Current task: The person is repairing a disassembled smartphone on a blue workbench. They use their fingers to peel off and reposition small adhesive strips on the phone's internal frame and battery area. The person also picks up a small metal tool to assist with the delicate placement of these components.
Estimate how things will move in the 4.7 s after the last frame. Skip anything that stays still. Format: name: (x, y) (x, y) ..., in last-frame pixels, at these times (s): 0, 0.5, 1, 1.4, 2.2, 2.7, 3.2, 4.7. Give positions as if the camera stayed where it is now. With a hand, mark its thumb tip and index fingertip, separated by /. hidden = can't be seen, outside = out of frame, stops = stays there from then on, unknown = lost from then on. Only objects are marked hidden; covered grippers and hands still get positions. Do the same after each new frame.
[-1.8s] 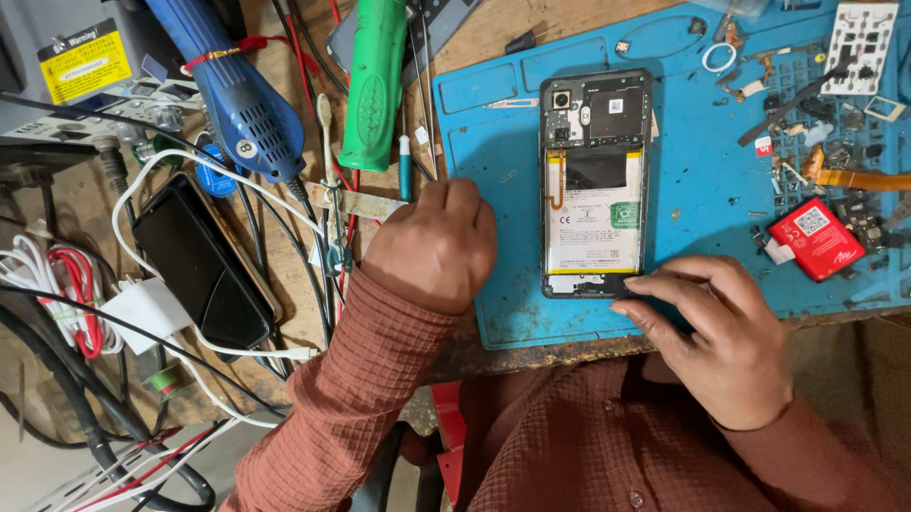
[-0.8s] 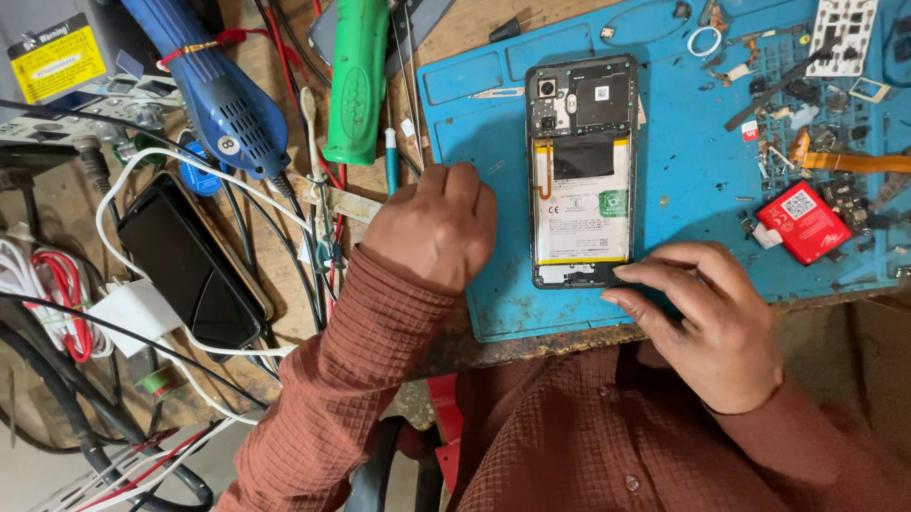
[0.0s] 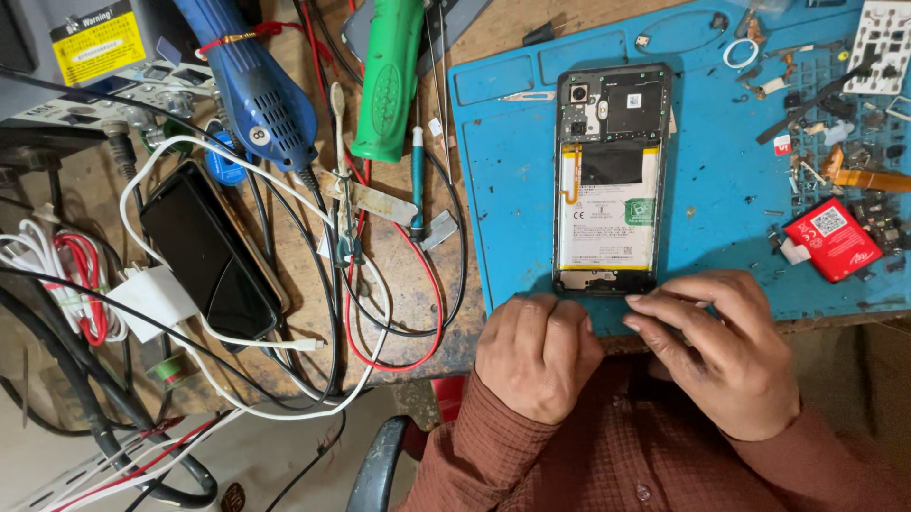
opened smartphone with exposed battery: (611, 181) (611, 181) (611, 181) (611, 181) (611, 181) (611, 181) (611, 181) (592, 185)
left hand: (584, 321)/(574, 302) (579, 302)/(585, 290) (585, 309)/(589, 285) (585, 301)/(587, 280) (580, 317)/(583, 285) (571, 325)/(582, 284) (570, 328)/(589, 282) (634, 293)/(510, 232)
right hand: (632, 320)/(642, 297) (636, 310)/(645, 284) (637, 310)/(655, 268) (633, 310)/(656, 265) (633, 309)/(651, 274) (634, 308)/(649, 277) (631, 307)/(650, 270) (690, 255)/(697, 198)

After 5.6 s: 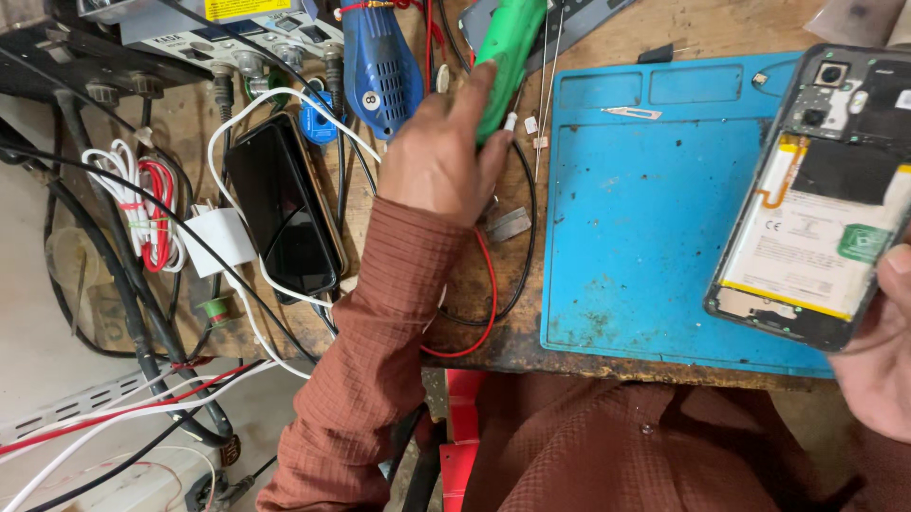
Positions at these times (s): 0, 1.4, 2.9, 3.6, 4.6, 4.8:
green-handled tool: (508, 54) (486, 82) stops
left hand: (504, 135)/(486, 64) (614, 312)/(628, 277) (713, 326)/(701, 267) (620, 299)/(619, 267) (603, 309)/(611, 282) (603, 311)/(611, 284)

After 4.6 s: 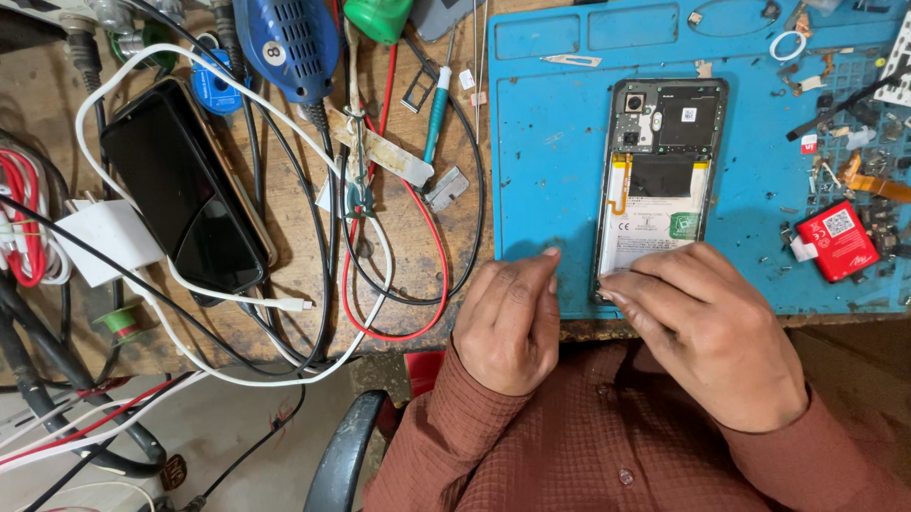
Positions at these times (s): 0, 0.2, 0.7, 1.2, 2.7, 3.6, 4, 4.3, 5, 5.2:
left hand: (543, 278)/(549, 249) (543, 279)/(549, 251) (544, 278)/(550, 249) (546, 281)/(552, 252) (625, 304)/(633, 264) (628, 330)/(654, 300) (595, 289)/(596, 280) (604, 295)/(610, 275) stops
right hand: (621, 304)/(612, 280) (627, 304)/(615, 281) (630, 311)/(606, 280) (610, 303)/(611, 280) (654, 301)/(631, 290) (656, 306)/(635, 304) (709, 290)/(727, 257) (681, 328)/(731, 250) stops

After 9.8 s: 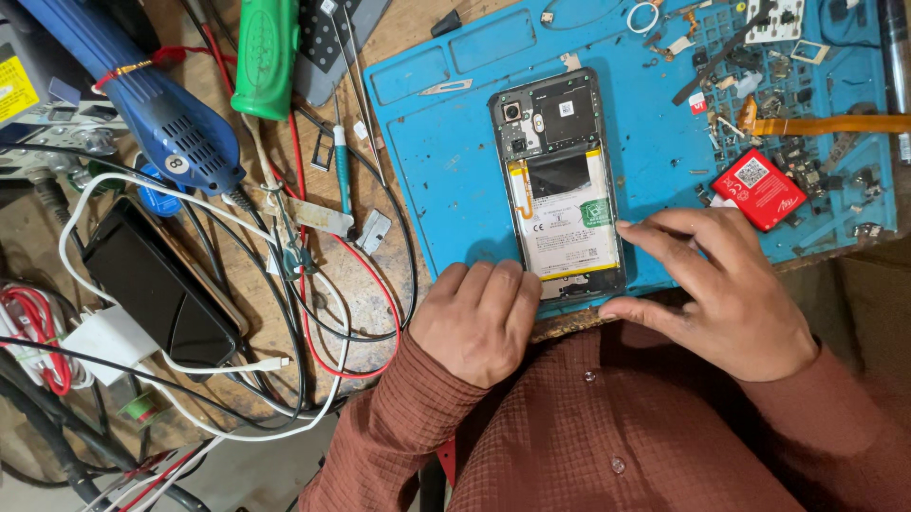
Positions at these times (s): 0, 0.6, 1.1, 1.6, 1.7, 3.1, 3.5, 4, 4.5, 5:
left hand: (521, 302)/(525, 276) (519, 303)/(524, 280) (534, 296)/(524, 280) (528, 298)/(525, 276) (524, 300)/(523, 276) (480, 290)/(481, 261) (491, 296)/(486, 268) stops
right hand: (612, 319)/(626, 228) (612, 317)/(628, 231) (612, 317)/(627, 228) (613, 314)/(626, 228) (613, 315)/(627, 227) (531, 298)/(520, 277) (631, 267)/(643, 263) (624, 291)/(630, 283) (624, 289)/(634, 282) (613, 301)/(633, 282)

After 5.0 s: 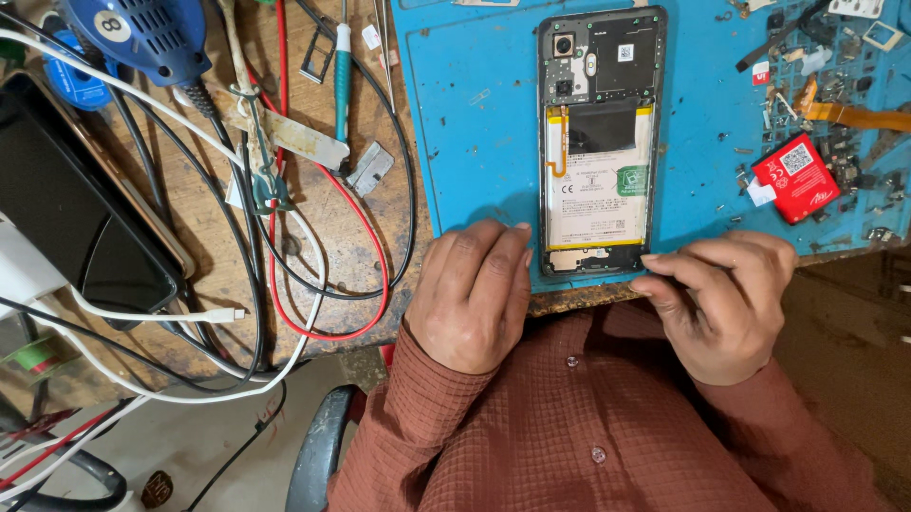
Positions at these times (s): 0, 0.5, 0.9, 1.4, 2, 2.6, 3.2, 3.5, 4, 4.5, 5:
left hand: (519, 258)/(522, 225) (518, 256)/(520, 223) (519, 254)/(522, 223) (522, 255)/(522, 225) (519, 255)/(519, 226) (519, 256)/(518, 223) (518, 255)/(518, 226) (520, 257)/(520, 225) (574, 291)/(616, 244) (568, 296)/(617, 247) (553, 283)/(582, 226)
right hand: (631, 280)/(658, 261) (638, 266)/(664, 256) (637, 266)/(659, 257) (640, 267)/(657, 250) (656, 259)/(659, 247) (644, 268)/(657, 249) stops

